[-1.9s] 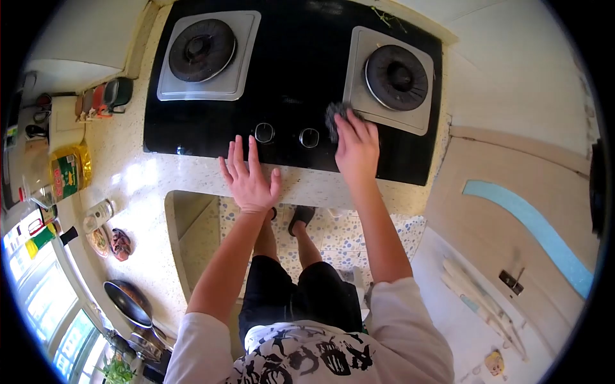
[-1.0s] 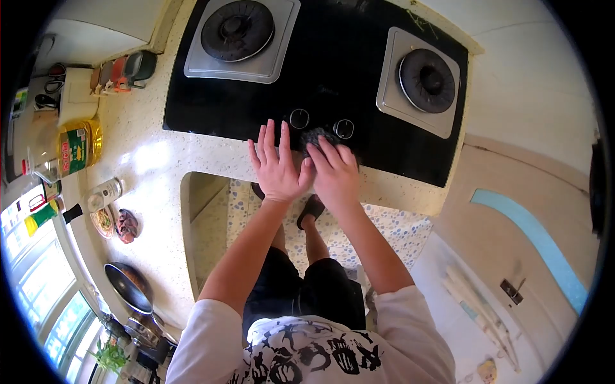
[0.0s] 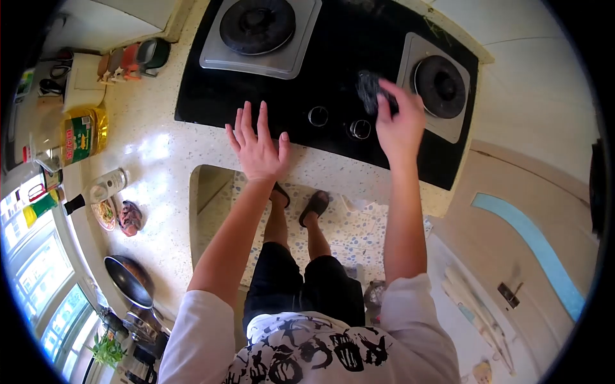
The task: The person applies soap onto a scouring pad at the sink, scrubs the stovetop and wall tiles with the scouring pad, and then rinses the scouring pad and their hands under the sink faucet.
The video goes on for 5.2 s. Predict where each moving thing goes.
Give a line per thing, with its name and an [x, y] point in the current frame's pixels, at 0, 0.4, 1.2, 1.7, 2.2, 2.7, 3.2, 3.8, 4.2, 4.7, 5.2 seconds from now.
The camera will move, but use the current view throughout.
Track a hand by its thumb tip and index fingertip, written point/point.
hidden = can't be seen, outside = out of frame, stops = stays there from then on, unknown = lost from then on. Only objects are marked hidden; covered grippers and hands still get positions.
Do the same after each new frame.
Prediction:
dark gray scouring pad: [370, 91] [367, 113] [367, 127] [370, 122] [321, 103] [320, 97] [333, 84] [336, 39] [326, 16] outside [402, 11]
right hand: [381, 98]/[383, 84] [373, 120]/[373, 106] [366, 135]/[372, 124] [369, 128]/[375, 118] [323, 111]/[322, 102] [322, 103]/[322, 94] [334, 91]/[334, 83] [341, 45]/[337, 44] [331, 25]/[328, 24] [375, 7]/[373, 4] [404, 19]/[403, 12]

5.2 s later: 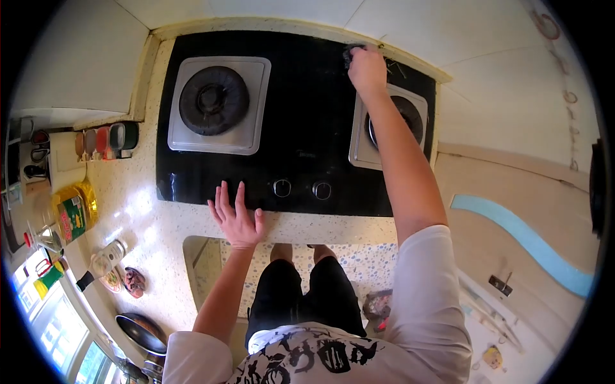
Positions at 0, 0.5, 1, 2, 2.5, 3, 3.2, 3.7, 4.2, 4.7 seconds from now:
dark gray scouring pad: [353, 55] [381, 50] [434, 79] [440, 88] [440, 110] [392, 67] [371, 65] [416, 82] [373, 81] [386, 81]
green vegetable scraps: [395, 67] [395, 67] [395, 67] [395, 67] [395, 67] hidden hidden hidden [419, 90] [427, 94]
left hand: [258, 207]/[240, 183] [259, 206]/[241, 182] [258, 205]/[236, 183] [368, 223]/[348, 211] [370, 221]/[348, 209] [366, 219]/[347, 218] stops
right hand: [355, 63]/[353, 55] [385, 59]/[383, 54] [442, 78]/[439, 69] [445, 89]/[443, 82] [443, 108]/[439, 99] [400, 66]/[389, 63] [379, 65]/[373, 65] [423, 80]/[416, 79] [381, 79]/[372, 89] [389, 75]/[380, 75]

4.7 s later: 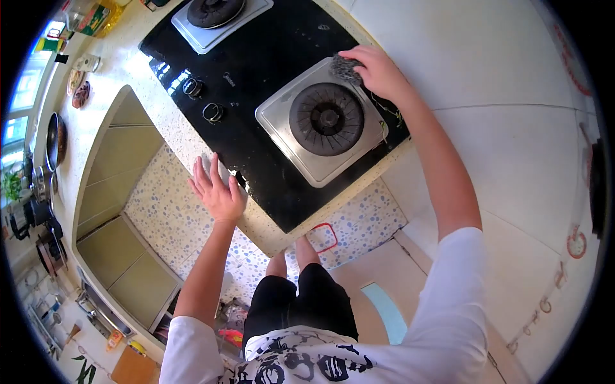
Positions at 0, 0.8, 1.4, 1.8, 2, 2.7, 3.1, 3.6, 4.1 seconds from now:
dark gray scouring pad: [347, 69] [368, 88] [367, 94] [389, 95] [391, 100] [398, 120] [376, 145] [317, 191] [358, 182]
green vegetable scraps: [387, 113] [385, 131] [386, 133] [388, 134] [386, 134] [386, 139] [366, 159] [307, 207] [284, 210]
right hand: [355, 66]/[344, 59] [375, 94]/[363, 91] [374, 101]/[363, 91] [397, 98]/[387, 87] [396, 107]/[390, 92] [402, 126]/[404, 113] [380, 153]/[380, 139] [319, 201]/[320, 185] [363, 185]/[369, 169]

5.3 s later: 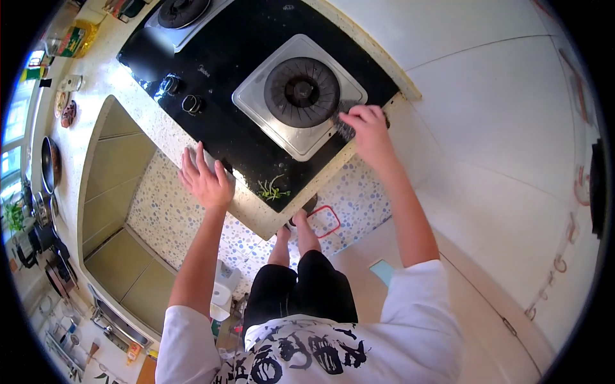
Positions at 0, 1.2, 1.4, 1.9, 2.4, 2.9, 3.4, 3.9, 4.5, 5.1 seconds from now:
dark gray scouring pad: [350, 121] [296, 169] [327, 143] [292, 166] [398, 107] [356, 150] [332, 173] [286, 230] [291, 176] [249, 214]
left hand: [217, 162]/[201, 144] [219, 161]/[199, 144] [216, 161]/[199, 143] [218, 161]/[200, 144] [218, 161]/[201, 144] [217, 161]/[201, 143] [218, 162]/[198, 145] [193, 183]/[172, 176] [240, 231]/[235, 227] [241, 231]/[240, 227]
right hand: [358, 130]/[343, 115] [300, 178]/[301, 161] [325, 154]/[328, 140] [294, 174]/[291, 162] [402, 111]/[406, 99] [358, 162]/[355, 144] [329, 187]/[329, 168] [294, 238]/[288, 222] [296, 180]/[292, 160] [255, 222]/[250, 205]

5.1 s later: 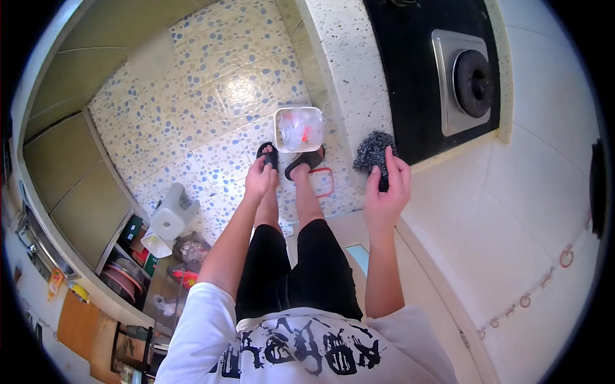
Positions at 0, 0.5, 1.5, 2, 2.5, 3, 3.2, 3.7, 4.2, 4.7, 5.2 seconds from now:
dark gray scouring pad: [376, 156] [341, 172] [421, 175] [385, 144] [384, 180] [421, 151] [409, 147] [409, 138] [412, 113] [423, 102] [422, 69]
left hand: [270, 164]/[263, 157] [263, 173]/[259, 165] [258, 185]/[252, 177] [253, 191]/[247, 183] [258, 193]/[252, 184] [259, 196]/[252, 186] [272, 184]/[265, 170] [297, 165]/[288, 140] [382, 24]/outside [388, 19]/outside [388, 20]/outside
right hand: [376, 168]/[389, 147] [342, 188]/[352, 165] [419, 186]/[433, 173] [384, 162]/[389, 144] [383, 195]/[393, 179] [417, 163]/[430, 148] [399, 160]/[411, 143] [402, 150]/[410, 135] [408, 123]/[414, 106] [420, 116]/[427, 98] [421, 82]/[424, 66]

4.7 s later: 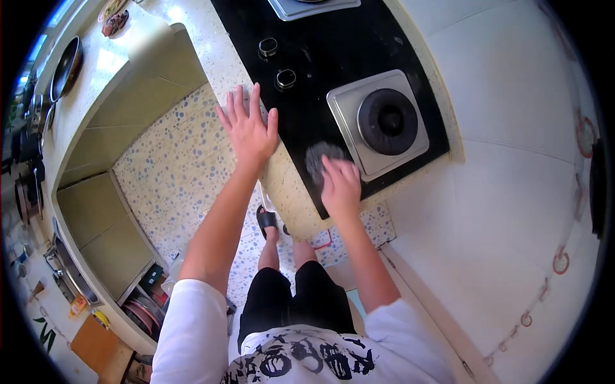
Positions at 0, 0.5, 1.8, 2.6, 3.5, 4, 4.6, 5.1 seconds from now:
dark gray scouring pad: [324, 161] [313, 136] [331, 161] [359, 170] [403, 72] [325, 92] [388, 173] [482, 122]
right hand: [325, 173]/[323, 158] [316, 146]/[314, 133] [333, 171]/[333, 156] [356, 181]/[362, 170] [405, 77]/[406, 69] [332, 97]/[327, 93] [389, 185]/[389, 173] [474, 133]/[473, 120]

